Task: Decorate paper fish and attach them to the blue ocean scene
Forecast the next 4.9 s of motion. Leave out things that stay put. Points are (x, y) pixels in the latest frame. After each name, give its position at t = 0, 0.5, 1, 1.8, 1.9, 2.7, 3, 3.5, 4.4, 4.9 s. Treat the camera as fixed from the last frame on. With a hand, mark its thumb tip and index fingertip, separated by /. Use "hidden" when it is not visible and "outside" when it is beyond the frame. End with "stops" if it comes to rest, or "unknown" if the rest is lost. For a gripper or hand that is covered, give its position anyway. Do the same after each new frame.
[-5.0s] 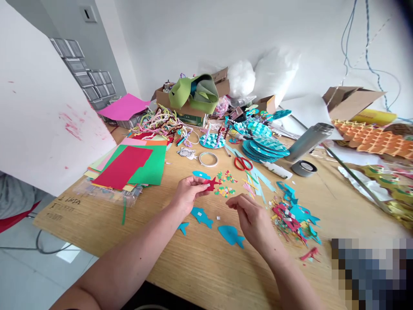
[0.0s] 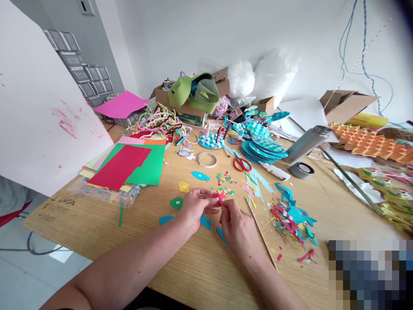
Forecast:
red paper fish: (219, 198) (219, 198) (218, 199) (212, 205) (211, 206) (212, 208) (213, 207) stops
left hand: (218, 199)/(211, 194) (220, 199)/(211, 195) (219, 195)/(215, 193) (220, 194)/(215, 197) (221, 195)/(216, 199) (217, 198)/(214, 199) (222, 199)/(216, 201) (220, 198)/(215, 200) stops

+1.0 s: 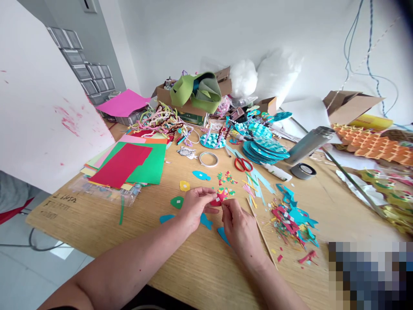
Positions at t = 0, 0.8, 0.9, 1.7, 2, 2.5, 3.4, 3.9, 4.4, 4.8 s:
red paper fish: (219, 199) (213, 205) (212, 205) (212, 207) (213, 206) stops
left hand: (220, 195)/(216, 192) (221, 194)/(216, 197) (222, 195)/(217, 198) (217, 198)/(214, 198) (223, 199)/(217, 201) (221, 198)/(216, 199) stops

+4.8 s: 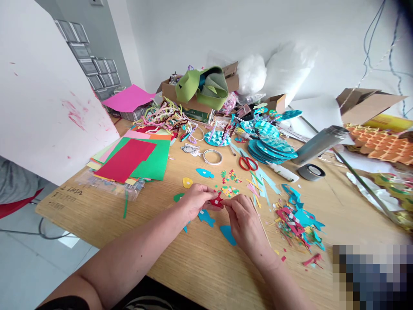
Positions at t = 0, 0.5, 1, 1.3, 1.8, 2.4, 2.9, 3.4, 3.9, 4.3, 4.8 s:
red paper fish: (217, 201) (217, 202) (217, 202) (216, 202) (216, 201) (216, 201) (217, 204) (221, 209) stops
left hand: (221, 194)/(218, 196) (224, 194)/(219, 197) (223, 195)/(219, 197) (223, 194)/(219, 197) (224, 193)/(219, 196) (222, 192)/(218, 195) (217, 200)/(222, 201) (218, 202)/(230, 199) (228, 199)/(226, 198) (224, 197)/(224, 199) (289, 215)/(293, 221)
right hand: (228, 206)/(220, 205) (228, 206)/(220, 206) (228, 205)/(220, 206) (228, 205)/(221, 206) (227, 206)/(219, 208) (227, 207)/(218, 209) (246, 196)/(244, 197) (246, 196)/(242, 196) (235, 202)/(231, 202) (247, 198)/(243, 197) (358, 208)/(356, 207)

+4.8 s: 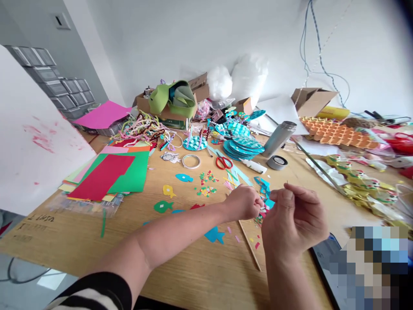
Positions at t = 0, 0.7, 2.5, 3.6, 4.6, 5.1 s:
small blue paper fish: (184, 177) (184, 177) (184, 178) (206, 193) stops
left hand: (257, 205)/(262, 209) (260, 204)/(267, 207) (182, 180)/(179, 176) (206, 195)/(200, 189) stops
right hand: (285, 189)/(286, 188) (305, 189)/(304, 189) (240, 188)/(241, 187) (213, 200)/(208, 200) (210, 201)/(205, 200) (209, 201)/(205, 201)

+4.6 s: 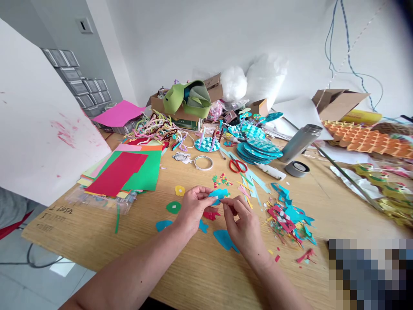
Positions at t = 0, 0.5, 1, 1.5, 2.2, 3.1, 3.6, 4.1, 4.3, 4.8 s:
small blue paper fish: (219, 195) (219, 195) (218, 196) (218, 197) (219, 196) (218, 196) (219, 194) (228, 195) (230, 196) (231, 198)
left hand: (221, 197)/(213, 192) (220, 198)/(212, 192) (220, 197)/(212, 192) (220, 198)/(212, 187) (220, 200)/(217, 186) (215, 198)/(208, 193) (216, 197)/(210, 192) (217, 199)/(219, 186) (219, 201)/(222, 187) (219, 202)/(224, 188)
right hand: (227, 206)/(220, 204) (225, 206)/(220, 204) (226, 205)/(220, 205) (225, 204)/(221, 205) (226, 203)/(222, 204) (225, 204)/(221, 206) (236, 201)/(232, 190) (232, 199)/(227, 203) (232, 199)/(227, 205) (229, 202)/(229, 208)

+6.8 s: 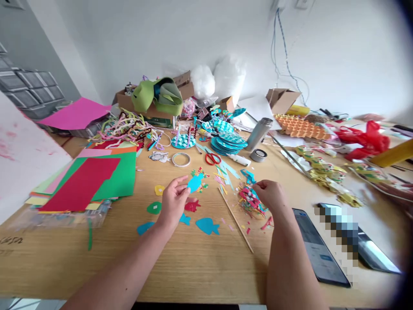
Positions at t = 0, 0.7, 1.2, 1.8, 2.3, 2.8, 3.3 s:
small blue paper fish: (195, 183) (185, 176) (172, 169) (175, 178) stops
yellow paper fish: (159, 190) (159, 190) (159, 190) (159, 190) (160, 194) (179, 185) (194, 191)
left hand: (193, 188)/(188, 176) (182, 180)/(176, 169) (169, 173)/(168, 165) (161, 186)/(163, 176) (159, 195)/(161, 190) (186, 188)/(182, 178) (196, 196)/(197, 185)
right hand: (256, 188)/(255, 192) (259, 192)/(261, 197) (258, 177)/(254, 181) (238, 179)/(243, 163) (225, 181)/(228, 172) (212, 192)/(207, 193) (199, 197)/(197, 200)

